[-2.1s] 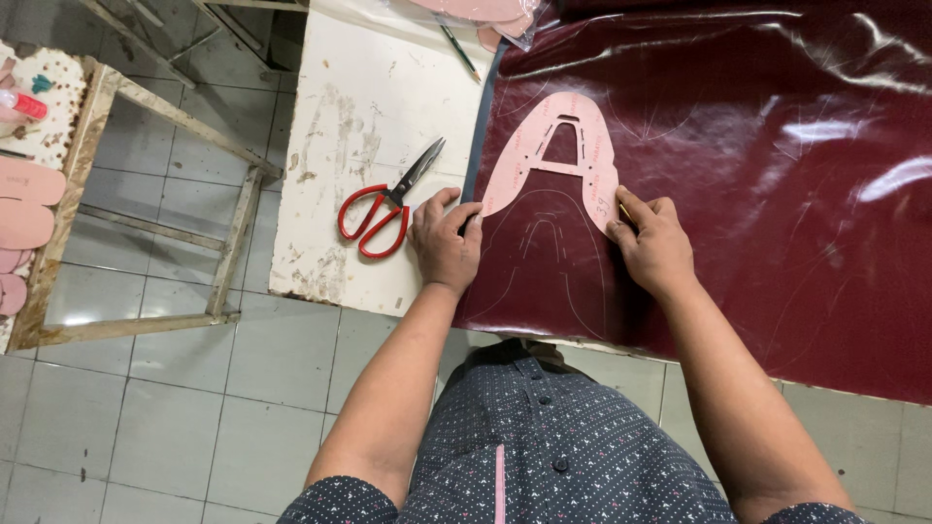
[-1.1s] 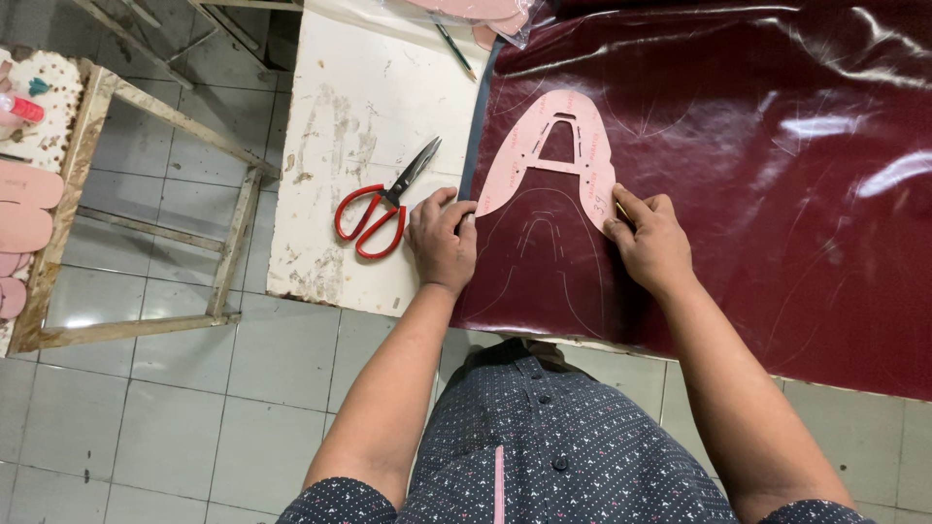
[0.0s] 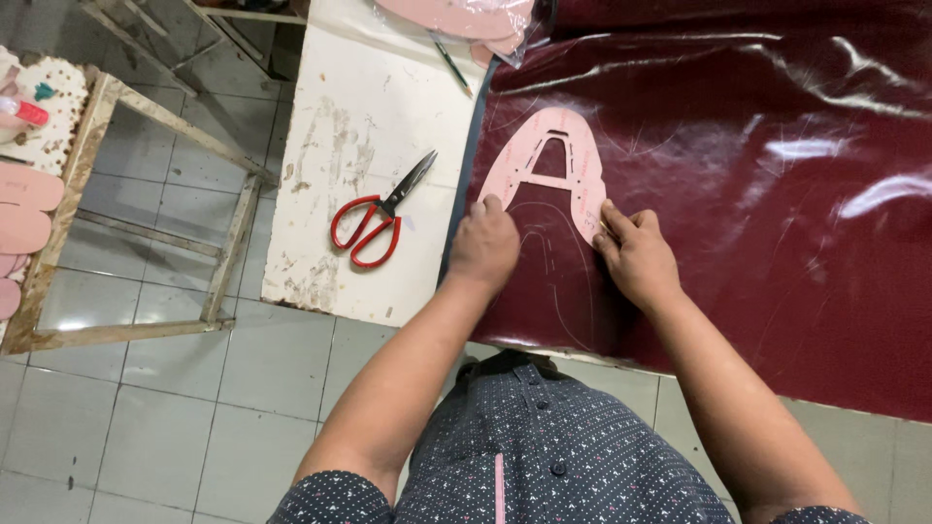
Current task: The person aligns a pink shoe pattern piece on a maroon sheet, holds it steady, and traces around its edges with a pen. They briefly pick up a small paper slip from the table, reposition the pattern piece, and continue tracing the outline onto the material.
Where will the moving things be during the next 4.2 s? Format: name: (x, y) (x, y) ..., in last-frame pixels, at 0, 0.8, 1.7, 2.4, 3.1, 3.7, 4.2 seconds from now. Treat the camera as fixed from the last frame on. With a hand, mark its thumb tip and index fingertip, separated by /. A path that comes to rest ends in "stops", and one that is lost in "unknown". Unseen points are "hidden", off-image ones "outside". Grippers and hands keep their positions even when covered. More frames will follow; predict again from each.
left hand: (502, 223)/(496, 210) (491, 211)/(511, 184) (493, 221)/(503, 181) (497, 215)/(504, 192) (584, 234)/(548, 176) (577, 243)/(552, 198) (583, 233)/(545, 172)
right hand: (597, 237)/(606, 203) (591, 247)/(606, 202) (591, 249)/(605, 202) (590, 249)/(606, 202) (542, 156)/(538, 150) (461, 202)/(463, 200) (544, 100)/(546, 103)

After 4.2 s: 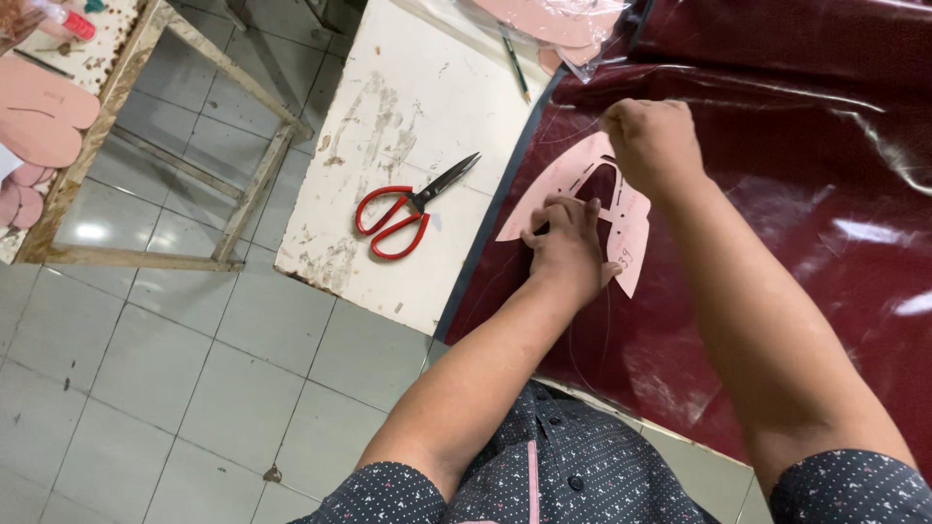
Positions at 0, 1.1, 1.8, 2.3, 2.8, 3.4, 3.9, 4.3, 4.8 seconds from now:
pink A-shaped shoe pattern piece: (588, 202) (595, 201) (591, 197) (592, 201) (590, 204) (585, 203) (587, 199) (583, 198) (594, 181)
thin yellow pen: hidden (648, 300) (630, 237) (628, 223) (629, 205) (597, 174) (590, 202) (586, 203) (567, 199)
left hand: (616, 268)/(590, 196) (616, 266)/(592, 192) (579, 241)/(591, 194) (611, 265)/(591, 197) (612, 266)/(570, 197) (612, 268)/(562, 203) (544, 220)/(555, 213) (539, 211)/(550, 207) (555, 204)/(558, 195)
right hand: (608, 122)/(610, 125) (651, 305)/(657, 302) (627, 235)/(632, 237) (623, 220)/(632, 220) (628, 202)/(636, 205) (596, 178)/(600, 179) (590, 201)/(595, 199) (585, 203)/(589, 199) (567, 203)/(567, 198)

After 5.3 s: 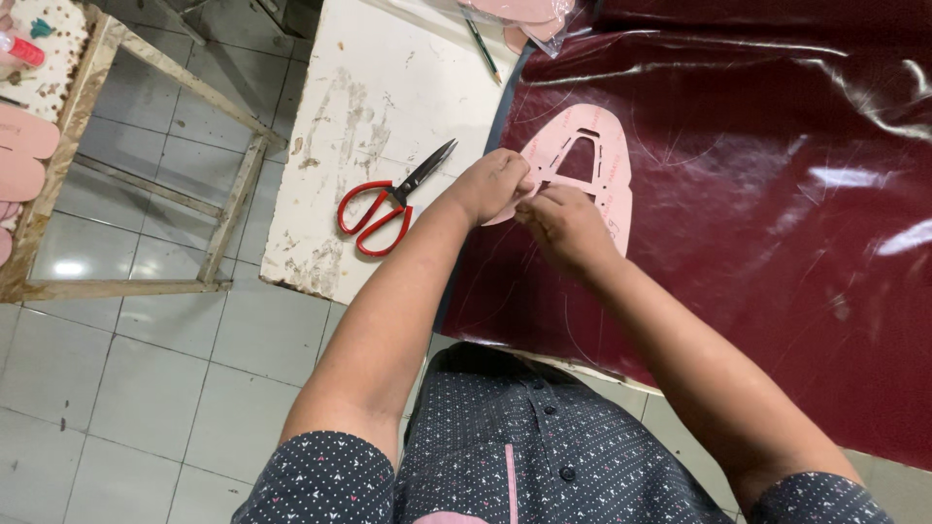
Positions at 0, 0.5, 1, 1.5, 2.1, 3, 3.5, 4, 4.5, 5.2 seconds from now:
thin yellow pen: (524, 213) (501, 223) (541, 195) (516, 219) (529, 201) (547, 175) (584, 142) (585, 127) (588, 127) (605, 114)
left hand: (526, 162)/(530, 173) (524, 161)/(527, 168) (527, 192)/(532, 184) (519, 203)/(527, 189) (522, 198)/(525, 188) (515, 193)/(519, 188) (537, 179)/(544, 166) (535, 183)/(545, 166) (529, 186)/(554, 156) (531, 187)/(551, 160)
right hand: (520, 216)/(523, 211) (498, 232)/(499, 225) (540, 204)/(540, 198) (508, 226)/(503, 216) (560, 174)/(562, 167) (547, 181)/(546, 175) (578, 143)/(582, 137) (580, 128)/(582, 124) (584, 123)/(589, 119) (599, 114)/(602, 111)

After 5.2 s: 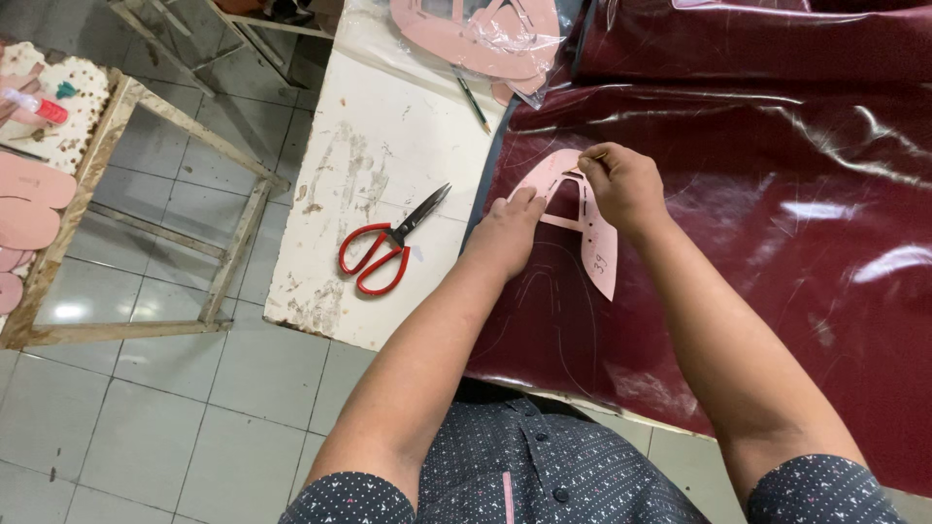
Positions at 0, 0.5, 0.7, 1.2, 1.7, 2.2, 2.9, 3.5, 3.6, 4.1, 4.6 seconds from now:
pink A-shaped shoe pattern piece: (562, 217) (563, 218) (563, 216) (562, 217) (561, 216) (561, 218) (562, 216) (556, 223) (545, 233) (441, 280) (448, 284)
thin yellow pen: (588, 160) (599, 170) (604, 176) (598, 190) (595, 212) (606, 219) (610, 235) (647, 281) (645, 292) (678, 331) (647, 269)
left hand: (522, 227)/(541, 202) (526, 223)/(540, 201) (525, 223)/(540, 201) (525, 223)/(540, 200) (525, 223)/(540, 200) (520, 225)/(541, 198) (519, 224)/(542, 197) (511, 256)/(487, 211) (510, 272)/(480, 221) (460, 350)/(472, 323) (470, 354)/(482, 326)
right hand: (582, 160)/(586, 157) (595, 167)/(598, 167) (600, 172)/(604, 171) (592, 191)/(595, 191) (591, 215)/(595, 212) (611, 214)/(616, 211) (602, 235)/(611, 231) (641, 274)/(624, 262) (639, 282)/(621, 270) (676, 318)/(641, 316) (655, 247)/(622, 264)

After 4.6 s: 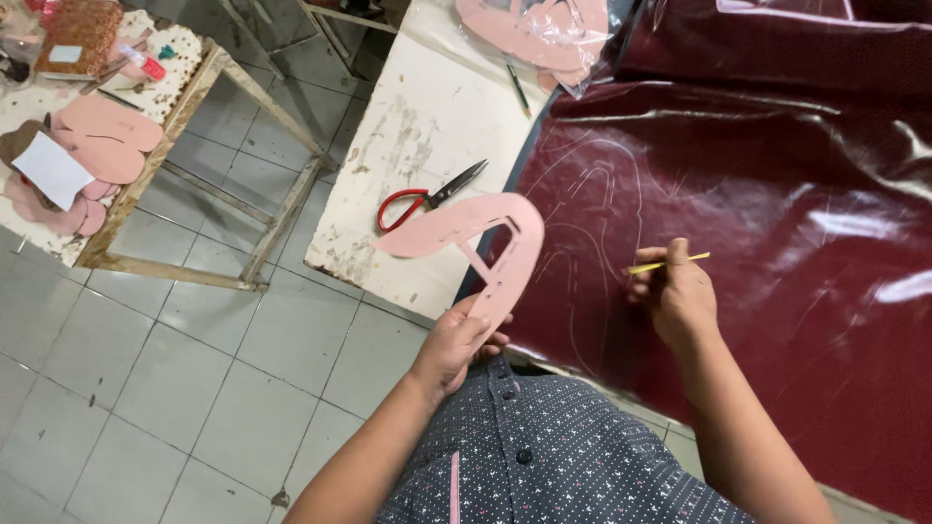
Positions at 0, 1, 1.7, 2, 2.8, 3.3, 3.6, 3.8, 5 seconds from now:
pink A-shaped shoe pattern piece: (475, 253) (441, 233) (447, 232) (451, 232) (455, 232) (488, 248) (556, 250) (584, 249) (609, 233)
thin yellow pen: (668, 263) (649, 165) (649, 177) (639, 259) (603, 260) (567, 261) hidden hidden hidden
left hand: (486, 320)/(501, 297) (450, 288)/(463, 276) (450, 288)/(466, 277) (453, 290)/(469, 282) (453, 289)/(469, 285) (467, 310)/(486, 308) (476, 298)/(492, 285) (469, 292)/(481, 279) (61, 213)/(87, 211)
right hand: (679, 243)/(644, 257) (625, 153)/(631, 156) (630, 170)/(632, 173) (618, 249)/(623, 247) (587, 248)/(590, 248) (568, 271)/(555, 266) (610, 261)/(617, 251) (624, 269)/(648, 260) (626, 241)/(636, 244)

